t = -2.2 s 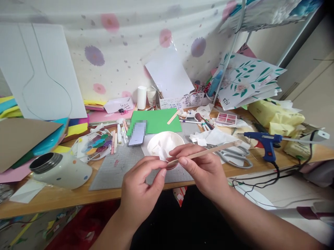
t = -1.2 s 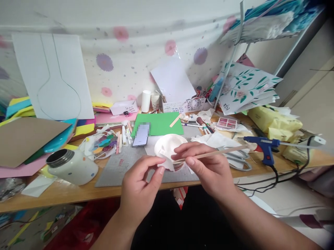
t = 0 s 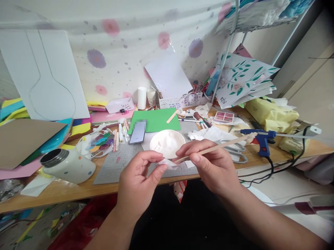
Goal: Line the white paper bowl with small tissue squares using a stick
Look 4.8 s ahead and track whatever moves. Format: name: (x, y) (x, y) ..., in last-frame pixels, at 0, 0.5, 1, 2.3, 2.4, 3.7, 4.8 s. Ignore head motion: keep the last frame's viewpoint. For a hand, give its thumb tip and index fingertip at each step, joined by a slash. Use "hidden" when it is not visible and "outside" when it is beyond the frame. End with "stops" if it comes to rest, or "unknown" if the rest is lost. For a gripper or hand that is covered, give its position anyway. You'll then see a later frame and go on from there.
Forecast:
long wooden stick: (214, 148) (207, 147) (208, 143) hidden hidden (221, 169) (226, 173)
small white tissue square: (168, 163) (168, 153) (163, 151) hidden hidden hidden hidden
small white tissue square: (183, 152) (183, 152) (183, 152) (190, 162) (191, 161) (176, 167) (173, 167)
left hand: (163, 163)/(161, 158) (155, 158)/(154, 161) (157, 155)/(159, 163) (160, 162)/(165, 159) (165, 163)/(170, 160) (173, 167)/(170, 163) (170, 165)/(170, 168)
right hand: (191, 156)/(188, 157) (181, 151)/(179, 157) (180, 146)/(176, 145) (194, 162)/(195, 167) (194, 160)/(196, 163) (198, 177)/(194, 173) (200, 176)/(197, 172)

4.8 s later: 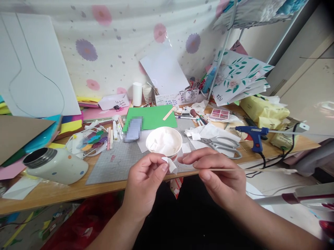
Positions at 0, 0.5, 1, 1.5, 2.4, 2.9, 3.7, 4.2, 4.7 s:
long wooden stick: (224, 170) (233, 168) (212, 153) (219, 160) (227, 175) (224, 167) (226, 167) (210, 151) (206, 138)
small white tissue square: (170, 165) (173, 165) (173, 164) (170, 167) (169, 164) (171, 162) (171, 162) (166, 156) (154, 148)
left hand: (166, 163)/(166, 166) (161, 165)/(165, 168) (169, 166)/(171, 172) (165, 163)/(168, 167) (164, 161)/(167, 171) (172, 167)/(170, 168) (166, 164)/(168, 168) (164, 159)/(165, 161) (149, 150)/(149, 153)
right hand: (198, 174)/(195, 169) (192, 165)/(188, 165) (188, 160)/(187, 162) (187, 165)/(184, 164) (184, 173)/(180, 175) (185, 166)/(180, 169) (186, 165)/(181, 166) (178, 155)/(174, 155) (181, 142)/(177, 141)

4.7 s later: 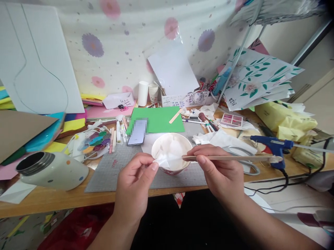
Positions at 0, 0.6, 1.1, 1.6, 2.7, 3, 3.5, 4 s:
long wooden stick: (231, 158) (214, 148) (264, 204) (250, 193) (225, 166) (221, 160) (213, 137) (206, 138)
small white tissue square: (162, 160) (156, 157) (174, 174) (175, 168) (171, 158) (172, 166) (166, 166) (159, 167)
left hand: (156, 163)/(156, 167) (147, 157)/(147, 160) (169, 178)/(172, 180) (166, 172)/(168, 175) (150, 160)/(151, 155) (162, 172)/(167, 170) (160, 168)/(161, 173) (157, 170)/(155, 180)
right hand: (196, 158)/(193, 158) (188, 147)/(184, 149) (198, 188)/(195, 195) (196, 177)/(190, 180) (188, 167)/(184, 171) (201, 169)/(200, 174) (195, 139)/(195, 143) (185, 142)/(184, 146)

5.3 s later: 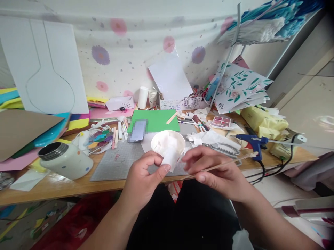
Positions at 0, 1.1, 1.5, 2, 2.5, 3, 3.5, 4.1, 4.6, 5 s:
long wooden stick: (218, 166) (209, 154) (213, 164) (216, 171) (220, 169) (217, 169) (215, 159) (207, 140) (231, 139) (227, 131)
small white tissue square: (170, 158) (169, 161) (165, 164) (165, 158) (171, 156) (167, 155) (165, 151) hidden hidden hidden
left hand: (167, 164)/(164, 172) (169, 163)/(164, 164) (166, 160)/(161, 160) (164, 159)/(163, 160) (167, 162)/(169, 158) (163, 161)/(165, 166) (156, 154)/(158, 158) (155, 143)/(156, 138) (226, 237)/(233, 231) (227, 235)/(236, 227)
right hand: (195, 178)/(188, 178) (192, 158)/(187, 158) (186, 167)/(179, 166) (183, 168)/(175, 168) (187, 164)/(180, 167) (184, 166)/(176, 168) (188, 157)/(182, 161) (187, 139)/(183, 141) (206, 135)/(201, 138) (210, 127)/(205, 131)

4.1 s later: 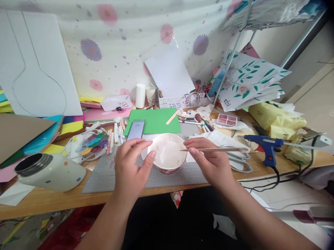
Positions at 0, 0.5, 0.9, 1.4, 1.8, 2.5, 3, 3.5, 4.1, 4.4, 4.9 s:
long wooden stick: (214, 149) (248, 153) (242, 142) (246, 148) (223, 132) (261, 207) outside outside (239, 172) (200, 165) (193, 164)
left hand: (151, 152)/(152, 146) outside outside (222, 186)/(214, 184) (210, 188)/(215, 191) (152, 187)/(157, 188) (142, 169)/(143, 167) (142, 170)/(143, 168) (153, 178)/(157, 179) (161, 185)/(167, 186) (166, 187)/(174, 189)
right hand: (189, 148)/(184, 150) (214, 146)/(208, 151) (219, 136)/(211, 140) (238, 139)/(231, 146) (234, 127)/(232, 132) (231, 209)/(228, 213) (320, 197)/(292, 190) (303, 197)/(281, 191) (222, 164)/(210, 159) (190, 162)/(189, 155) (186, 161)/(186, 155)

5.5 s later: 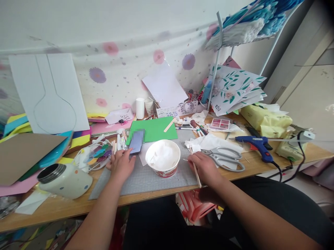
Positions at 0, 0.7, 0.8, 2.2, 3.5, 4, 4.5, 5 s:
long wooden stick: (195, 167) (196, 165) (196, 164) (204, 196) (210, 189) (226, 186) (214, 168) (180, 120)
small white tissue square: hidden hidden hidden (176, 181) (182, 187) (180, 191) (163, 183) (156, 141)
left hand: (132, 155)/(132, 149) (128, 155)/(129, 151) (126, 155)/(128, 152) (179, 186)/(172, 181) (181, 180)/(179, 186) (176, 183)/(178, 189) (161, 180)/(163, 182) (156, 141)/(155, 147)
right hand: (191, 160)/(189, 166) (191, 158)/(188, 163) (191, 158)/(188, 162) (182, 184)/(175, 184) (189, 182)/(188, 175) (208, 183)/(193, 164) (203, 163)/(191, 150) (173, 121)/(167, 121)

